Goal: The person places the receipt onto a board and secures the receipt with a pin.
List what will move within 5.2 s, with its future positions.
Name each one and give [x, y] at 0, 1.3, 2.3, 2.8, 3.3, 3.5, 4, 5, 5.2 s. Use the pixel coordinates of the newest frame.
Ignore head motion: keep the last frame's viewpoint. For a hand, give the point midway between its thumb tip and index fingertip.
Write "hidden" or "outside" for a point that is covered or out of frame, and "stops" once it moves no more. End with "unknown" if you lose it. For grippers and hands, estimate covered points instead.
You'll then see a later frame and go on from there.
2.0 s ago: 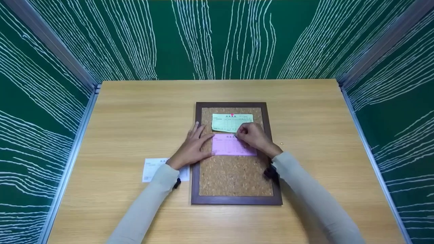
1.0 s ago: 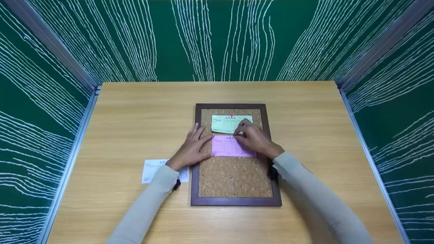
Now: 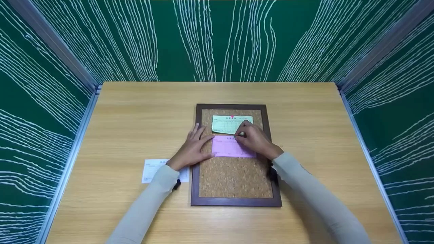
right hand: [243, 136] [244, 137] [248, 136] [258, 134] [265, 134] [267, 133] [273, 131] [276, 133] [276, 133]

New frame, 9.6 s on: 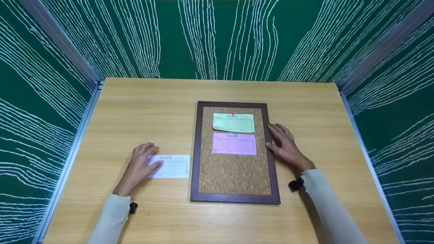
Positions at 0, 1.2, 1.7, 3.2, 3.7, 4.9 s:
white paper receipt: [167, 166] [166, 166] [167, 163] [166, 160] [167, 157] [169, 147]
left hand: [169, 154] [156, 156] [156, 156] [153, 148] [153, 146] [153, 142]

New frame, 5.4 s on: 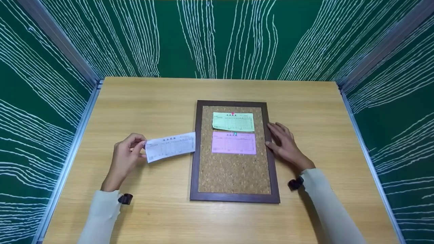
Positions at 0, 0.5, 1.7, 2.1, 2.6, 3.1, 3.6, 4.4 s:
white paper receipt: [170, 146] [173, 147] [183, 146] [188, 145] [194, 144] [203, 143] [211, 144] [218, 145]
left hand: [155, 141] [156, 140] [167, 139] [172, 137] [179, 136] [188, 135] [196, 135] [203, 134]
right hand: [276, 131] [276, 132] [267, 141] [261, 146] [253, 149] [247, 151] [242, 151] [249, 151]

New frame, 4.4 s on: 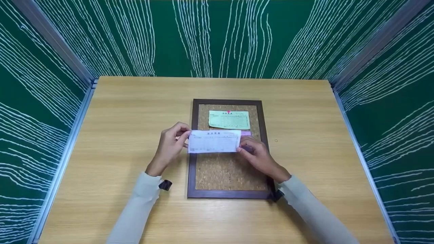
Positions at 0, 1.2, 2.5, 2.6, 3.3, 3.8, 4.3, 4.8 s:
white paper receipt: [214, 142] [226, 148] [231, 156] [231, 157] [231, 162] [232, 164] stops
left hand: [200, 131] [211, 137] [216, 145] [216, 146] [218, 151] stops
right hand: [245, 148] [257, 156] [262, 163] [263, 164] [264, 169] [264, 171] stops

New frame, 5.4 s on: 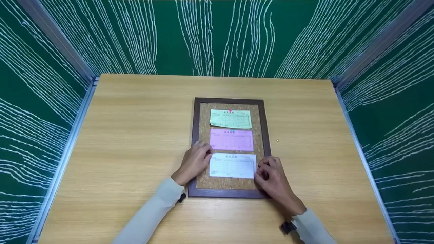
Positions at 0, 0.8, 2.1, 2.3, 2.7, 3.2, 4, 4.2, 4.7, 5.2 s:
left hand: [220, 152] [221, 152] [221, 152] [221, 152] [221, 153] [221, 155] [222, 162] stops
right hand: [266, 174] [265, 171] [267, 161] [268, 159] [270, 156] [272, 155] [281, 144] [283, 143] [286, 140] [286, 140]

